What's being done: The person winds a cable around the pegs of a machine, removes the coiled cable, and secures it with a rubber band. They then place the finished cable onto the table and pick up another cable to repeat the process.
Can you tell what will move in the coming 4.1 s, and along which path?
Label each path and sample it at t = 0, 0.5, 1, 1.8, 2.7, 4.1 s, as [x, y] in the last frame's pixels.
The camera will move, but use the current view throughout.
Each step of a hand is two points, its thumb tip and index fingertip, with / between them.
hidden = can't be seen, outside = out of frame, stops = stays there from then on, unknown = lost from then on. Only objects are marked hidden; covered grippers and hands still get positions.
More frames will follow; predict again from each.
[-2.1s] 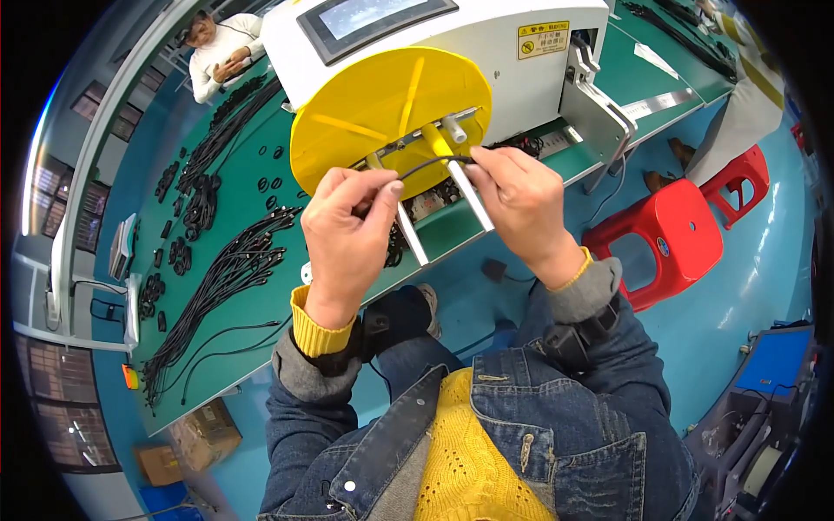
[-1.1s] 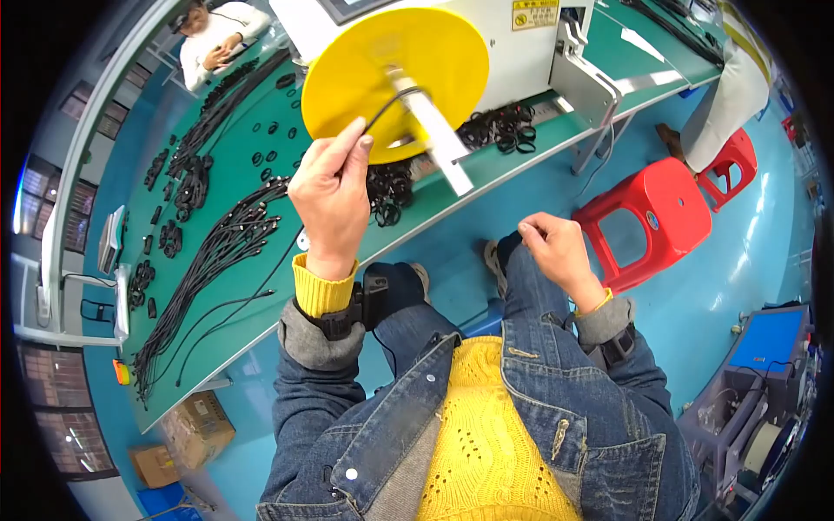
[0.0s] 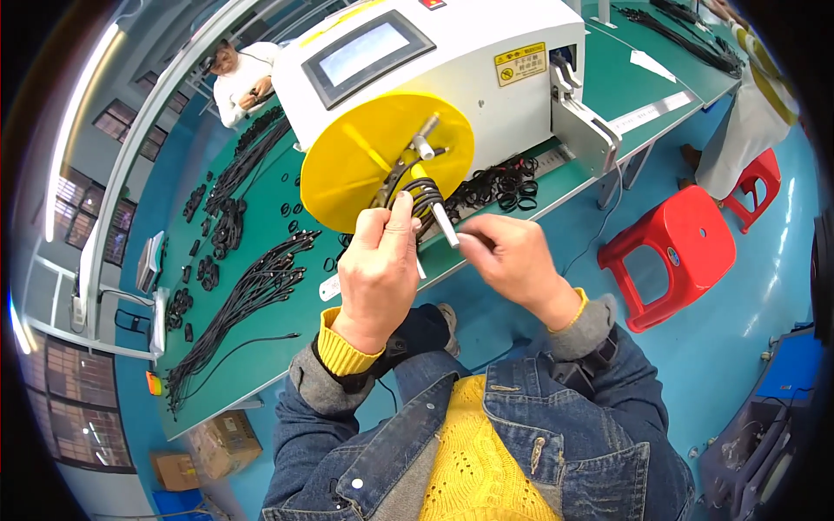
black cable: [414, 198] [426, 200] [423, 200] [421, 214] [441, 323] [399, 345]
left hand: [413, 227]/[407, 199] [391, 225]/[380, 187] [410, 226]/[397, 190] [427, 237]/[416, 231] [467, 330]/[468, 333] [437, 360]/[433, 359]
right hand: [457, 241]/[467, 235] [423, 228]/[455, 150] [423, 232]/[442, 178] [440, 229]/[458, 206] [452, 312]/[456, 301] [423, 342]/[416, 331]

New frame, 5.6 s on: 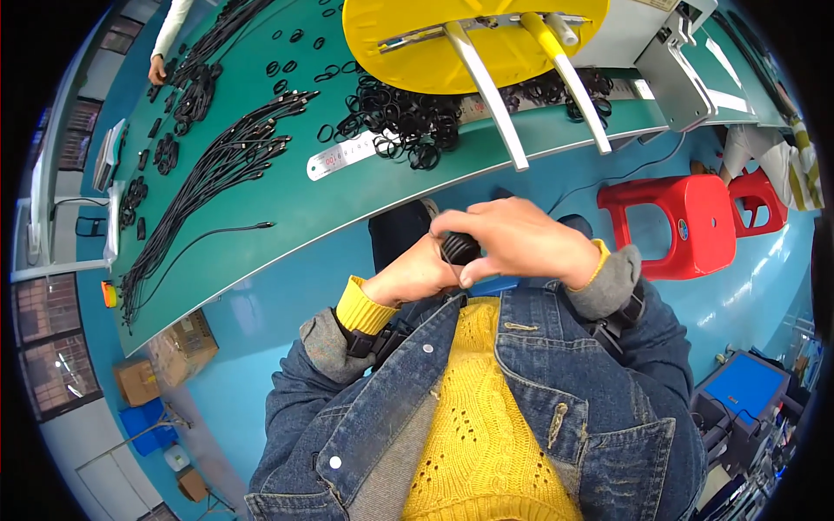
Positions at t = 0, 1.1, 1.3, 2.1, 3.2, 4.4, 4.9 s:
black cable: [457, 249] [161, 162] [164, 153] stops
black cable: [195, 241] [195, 241] [195, 241] [484, 313] [528, 22] [517, 56] [524, 77]
left hand: [474, 276]/[471, 259] [175, 165]/[179, 160] [238, 229]/[235, 206] [500, 237]/[503, 229] [493, 55]/[488, 42] [441, 123]/[438, 94] [462, 129]/[458, 90]
right hand: [465, 250]/[450, 227] [484, 247]/[489, 248] [486, 248]/[492, 250] [561, 247]/[573, 227] [552, 55]/[561, 47] [574, 226]/[573, 226] [569, 220]/[568, 221]

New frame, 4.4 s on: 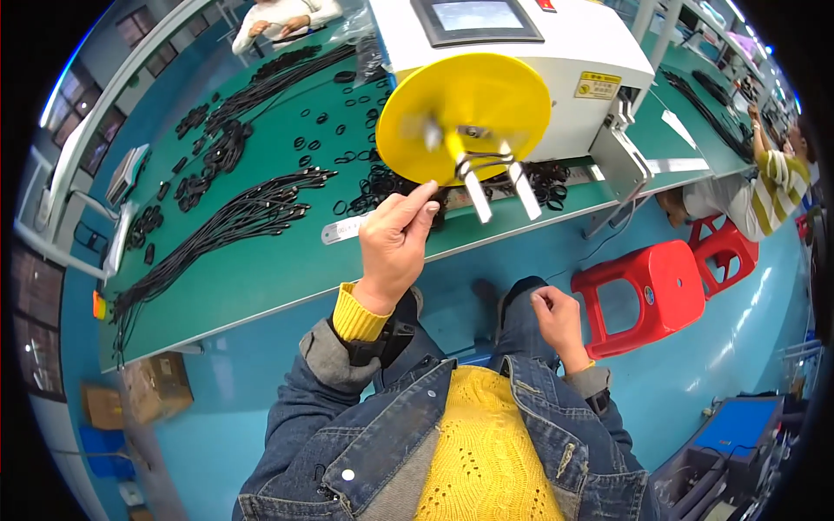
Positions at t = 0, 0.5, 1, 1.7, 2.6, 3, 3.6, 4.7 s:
black cable: [480, 160] [472, 179] [486, 192] [482, 182] [485, 178] [491, 183] [489, 188] [474, 180]
left hand: [430, 207]/[430, 186] [444, 212]/[444, 183] [510, 190]/[524, 165] [472, 187]/[482, 163] [462, 194]/[471, 173] [459, 199]/[472, 181] [466, 206]/[467, 187] [458, 190]/[447, 180]
right hand: [537, 296]/[536, 297] [532, 290]/[531, 292] [488, 212]/[493, 193] [500, 191]/[496, 186] [513, 194]/[513, 190] [531, 193]/[523, 189] [523, 200]/[517, 192] [502, 199]/[494, 203]

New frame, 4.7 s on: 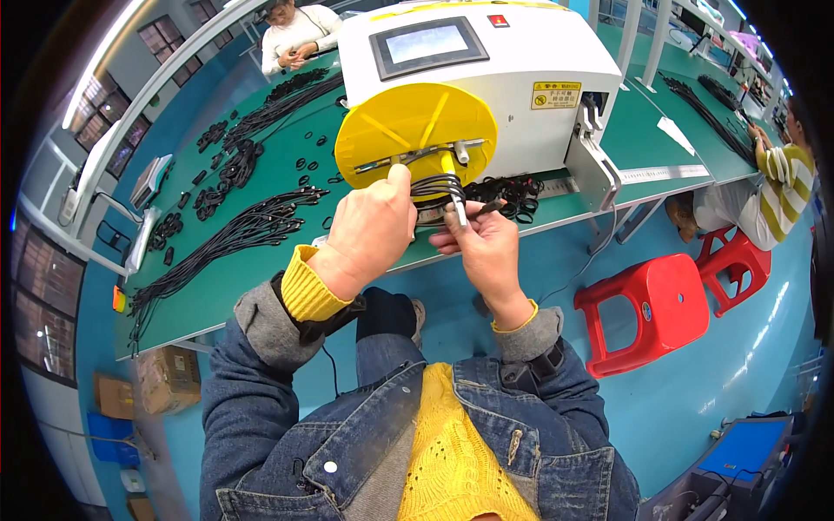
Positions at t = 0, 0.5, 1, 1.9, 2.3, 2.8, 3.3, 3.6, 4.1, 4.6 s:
black cable: [207, 203] [207, 203] [207, 203] [207, 203] [223, 200] [204, 196] [197, 204] [193, 214] [193, 222] [205, 220]
black cable: [438, 194] [433, 198] [448, 197] [494, 207] [505, 225] [573, 243] [513, 220] [515, 216] stops
left hand: [407, 203]/[396, 196] [406, 217]/[400, 208] [433, 227]/[429, 189] [224, 190]/[229, 195] [216, 197]/[210, 208] [192, 187]/[196, 188] [186, 198]/[191, 196] [174, 214]/[183, 207] [169, 224]/[181, 220] [187, 218]/[197, 217]
right hand: [450, 210]/[446, 215] [448, 204]/[444, 211] [477, 205]/[466, 205] [514, 214]/[526, 180] [515, 219]/[529, 187] [581, 230]/[590, 219] [520, 212]/[531, 177] [531, 208]/[540, 179] stops

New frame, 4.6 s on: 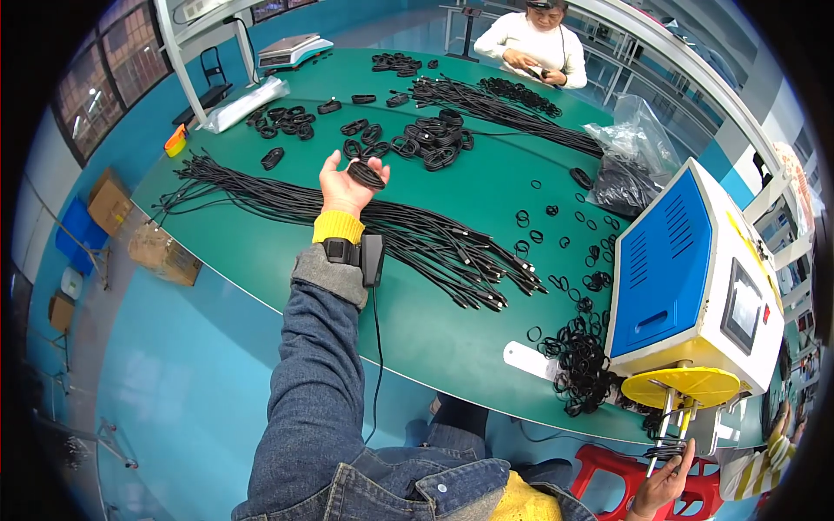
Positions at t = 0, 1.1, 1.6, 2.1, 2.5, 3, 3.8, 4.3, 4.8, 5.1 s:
black cable: [666, 449] [663, 450] [663, 449] [663, 449] [663, 448] [657, 439] [658, 440] [653, 435] [661, 433] [629, 481]
left hand: [342, 150]/[354, 159] [374, 156]/[377, 153] [384, 162]/[384, 156] [352, 150]/[382, 160] [336, 166]/[372, 163] [405, 113]/[401, 125] [656, 434]/[682, 396] [649, 443]/[672, 410] [652, 452]/[658, 440] [624, 490]/[624, 482]
right hand: [679, 459]/[694, 441] [679, 457]/[692, 440] [679, 457]/[692, 440] [679, 457]/[691, 441] [678, 458]/[691, 441] [671, 453]/[685, 435] [643, 465]/[680, 428] [633, 454]/[679, 404] [642, 435]/[664, 423] [625, 475]/[637, 467]

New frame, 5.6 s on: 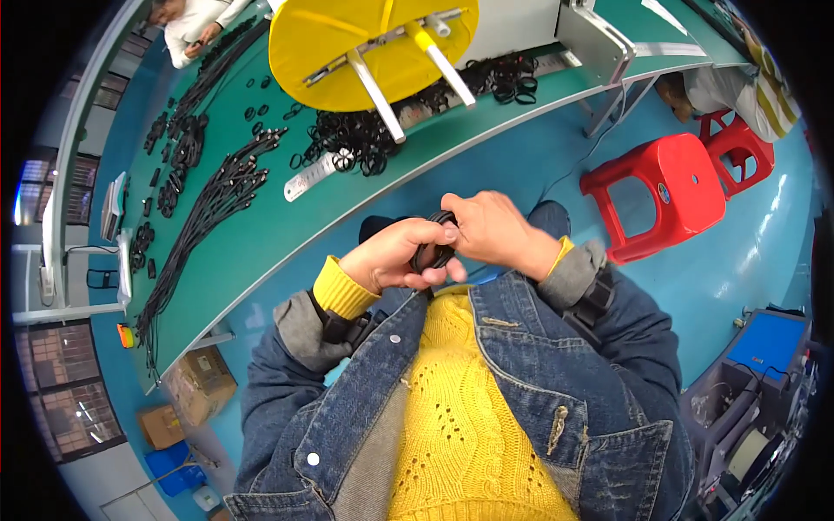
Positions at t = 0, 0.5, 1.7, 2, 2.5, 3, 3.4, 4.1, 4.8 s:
black cable: [434, 242] [437, 242] [416, 208] [408, 210] [431, 209] [440, 170] [425, 142] [410, 155] [446, 220]
black rubber band: hidden hidden hidden hidden [531, 88] [526, 69] [445, 126] [452, 151] hidden
left hand: [456, 233]/[459, 243] [456, 234]/[452, 251] [435, 206]/[433, 209] [429, 200]/[434, 205] [448, 196]/[456, 205] [458, 154]/[463, 164] [438, 129]/[435, 129] [435, 148]/[428, 141] [461, 241]/[466, 232]
right hand: [451, 221]/[452, 209] [445, 242]/[443, 215] [512, 97]/[513, 92] [537, 84]/[538, 78] [536, 87]/[537, 83] [529, 74]/[526, 71] [454, 130]/[450, 133] [464, 144]/[456, 153] [470, 207]/[447, 175]

